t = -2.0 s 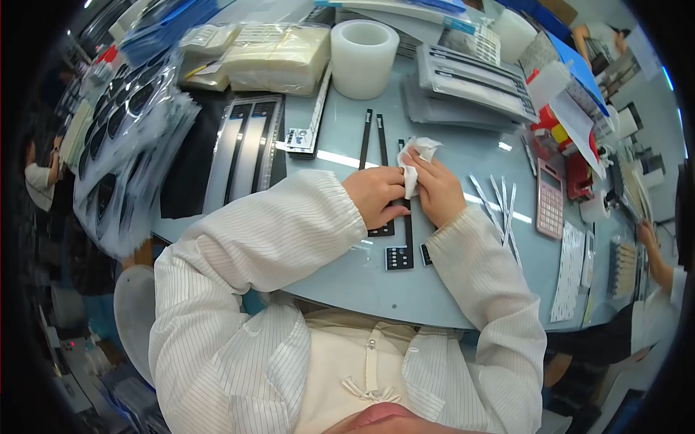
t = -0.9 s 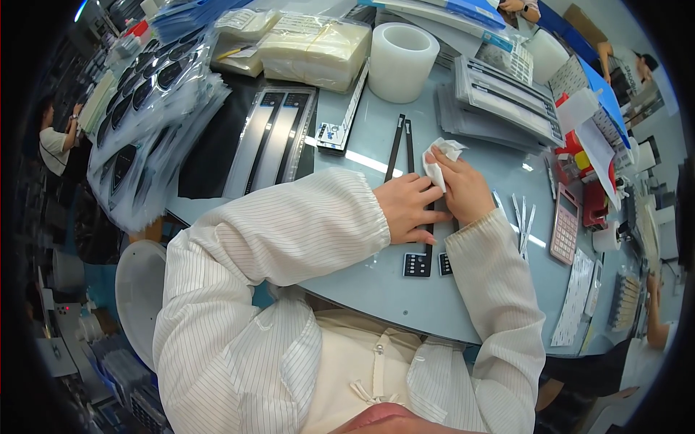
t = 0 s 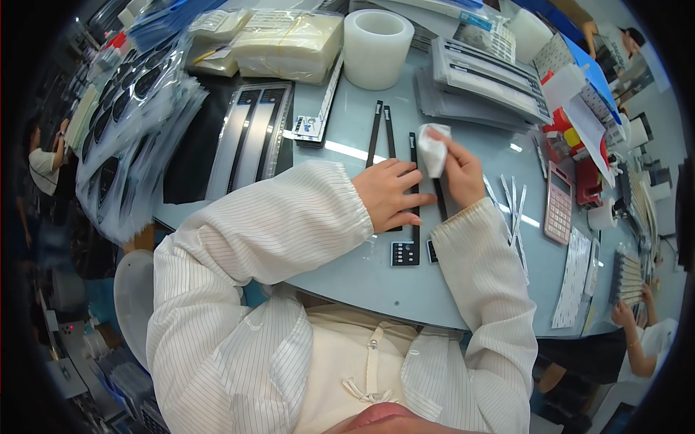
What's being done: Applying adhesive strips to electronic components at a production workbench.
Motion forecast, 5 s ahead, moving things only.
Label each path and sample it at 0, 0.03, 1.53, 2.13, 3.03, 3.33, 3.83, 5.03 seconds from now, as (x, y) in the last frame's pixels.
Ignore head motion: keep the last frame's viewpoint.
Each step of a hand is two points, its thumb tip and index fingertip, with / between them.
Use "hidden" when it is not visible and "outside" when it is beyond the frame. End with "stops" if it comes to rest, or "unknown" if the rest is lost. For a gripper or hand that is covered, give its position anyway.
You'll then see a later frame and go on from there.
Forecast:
crumpled white wipe: (432, 150) (439, 149) (434, 188) (417, 267) (507, 213) stops
black L-shaped panel strip: (374, 139) (374, 139) (374, 139) (374, 139) (374, 139) (374, 139) (373, 159) (369, 175)
black L-shaped panel strip: (391, 142) (391, 142) (391, 142) (391, 142) (391, 142) (391, 142) (391, 182) (402, 188)
black L-shaped panel strip: (416, 208) (416, 208) (416, 208) (416, 208) (416, 208) (416, 208) (416, 208) (425, 193)
black L-shaped panel strip: (441, 202) (441, 202) (441, 202) (441, 202) (441, 202) (441, 202) (431, 182) (445, 183)
left hand: (417, 224)/(430, 198) (417, 224)/(431, 197) (417, 179)/(436, 147) unknown
right hand: (438, 152)/(428, 134) (445, 147)/(436, 130) (429, 219)/(419, 191) (434, 289)/(415, 276) (513, 220)/(516, 203) (460, 253)/(462, 227) (410, 267)/(409, 239) (388, 263)/(384, 240)

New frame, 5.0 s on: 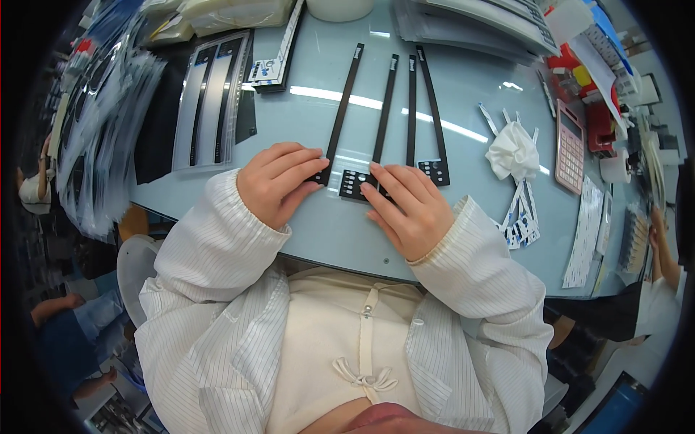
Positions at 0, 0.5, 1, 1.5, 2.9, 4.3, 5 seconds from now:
crumpled white wipe: (513, 153) (509, 152) (404, 160) (459, 140) (572, 149) stops
black L-shaped panel strip: (437, 117) (437, 117) (437, 117) (432, 112) (455, 145) stops
3M adhesive backing sheet: hidden hidden hidden hidden hidden (362, 268) (354, 185)
left hand: (307, 185)/(322, 159) (327, 197)/(335, 171) (367, 249)/(391, 212) (368, 247)/(388, 213) (348, 249)/(371, 221) (296, 153)/(363, 171) (315, 185)/(326, 150)
right hand: (376, 215)/(368, 188) (507, 150)/(521, 128) (415, 189)/(394, 167) (486, 158)/(469, 128) (570, 218)/(587, 203) (450, 286)/(439, 281) (457, 258)/(474, 205)

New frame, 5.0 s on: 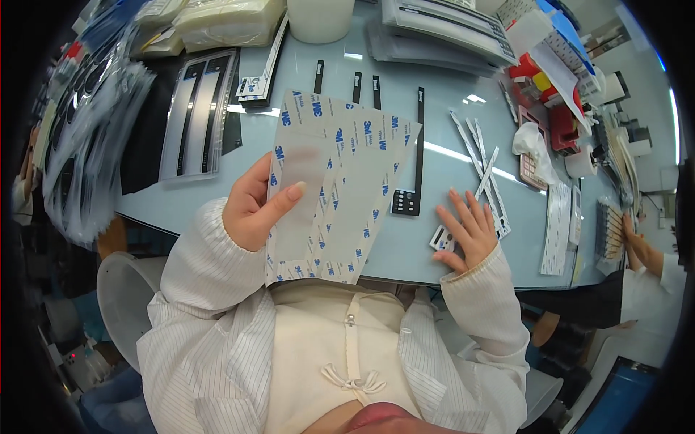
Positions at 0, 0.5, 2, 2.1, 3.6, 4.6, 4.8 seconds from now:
3M adhesive backing sheet: (335, 190) (339, 197) (354, 250) (352, 251) (334, 229) (356, 222) (356, 222)
L-shaped 3M adhesive strip: hidden hidden hidden hidden (387, 248) (380, 190) (380, 186)
L-shaped panel with white 3M backing: (481, 187) (496, 164) stops
left hand: (299, 190)/(308, 159) (292, 211)/(309, 164) (336, 230)/(340, 210) (334, 231)/(338, 210) (347, 150)/(350, 137) (370, 202)/(370, 175) (370, 197)/(369, 178)
right hand: (433, 258)/(444, 207) (479, 221)/(494, 175) (369, 205)/(365, 216) (366, 205)/(361, 215) (400, 243)/(397, 237) (389, 192)/(390, 180) (389, 192)/(390, 174)

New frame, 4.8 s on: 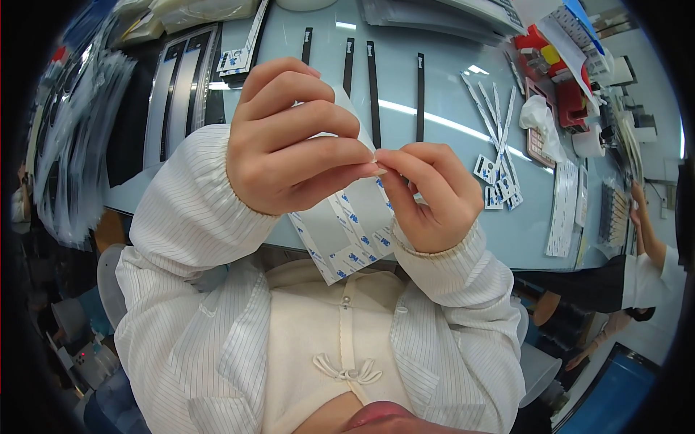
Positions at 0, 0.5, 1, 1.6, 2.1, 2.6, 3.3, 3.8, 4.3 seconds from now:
3M adhesive backing sheet: (343, 201) (343, 201) (343, 201) (346, 146) (340, 146) (335, 143) (334, 139) (335, 134) (328, 135)
L-shaped 3M adhesive strip: (376, 161) (378, 159) (370, 153) (360, 148) (361, 192) (379, 156) (372, 147) (386, 150) (454, 120)
left hand: (365, 173)/(363, 151) (360, 167)/(358, 150) (348, 156)/(357, 120) (353, 233)/(360, 157) (346, 225)/(367, 163) (338, 225)/(365, 171) (349, 224)/(363, 175) (350, 225)/(367, 173) (335, 222)/(363, 175)
right hand: (387, 166)/(387, 147) (390, 168)/(387, 148) (386, 166)/(386, 160) (383, 160)/(386, 155) (383, 189)/(385, 173) (382, 202)/(388, 143) (380, 187)/(379, 137) (385, 191)/(399, 139) (428, 173)/(469, 108)

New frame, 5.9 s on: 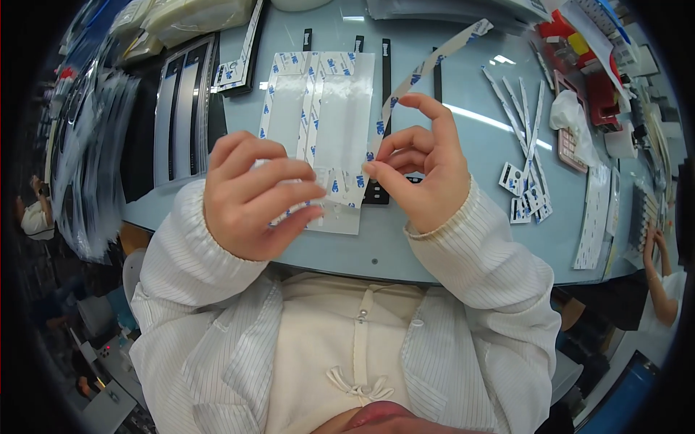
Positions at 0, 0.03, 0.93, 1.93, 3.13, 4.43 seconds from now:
L-shaped 3M adhesive strip: (391, 103) (390, 101) hidden (378, 105) (415, 122) (494, 131)
left hand: (311, 207)/(311, 191) (312, 215)/(309, 200) (322, 236)/(314, 218) (322, 241)/(318, 219) (320, 236)/(315, 228) (306, 203)/(319, 184)

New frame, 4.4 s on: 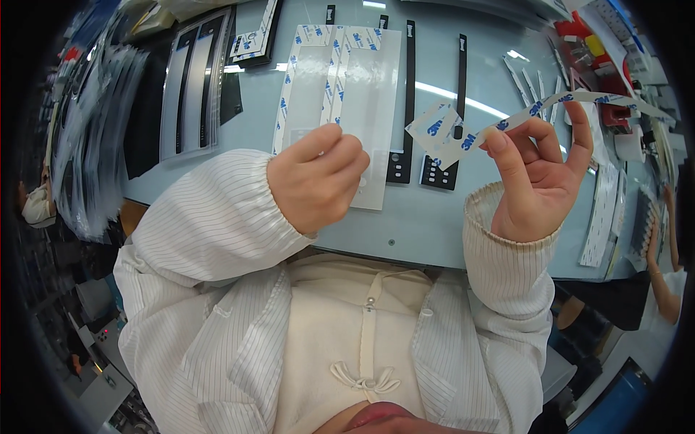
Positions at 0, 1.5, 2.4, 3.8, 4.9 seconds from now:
L-shaped 3M adhesive strip: (521, 116) (482, 105) (479, 113) stops
left hand: (322, 180)/(338, 160) (380, 226)/(393, 216) (378, 229)/(393, 217) (381, 226)/(387, 217) (383, 226)/(386, 219)
right hand: (489, 139)/(558, 97) (466, 161)/(485, 98) stops

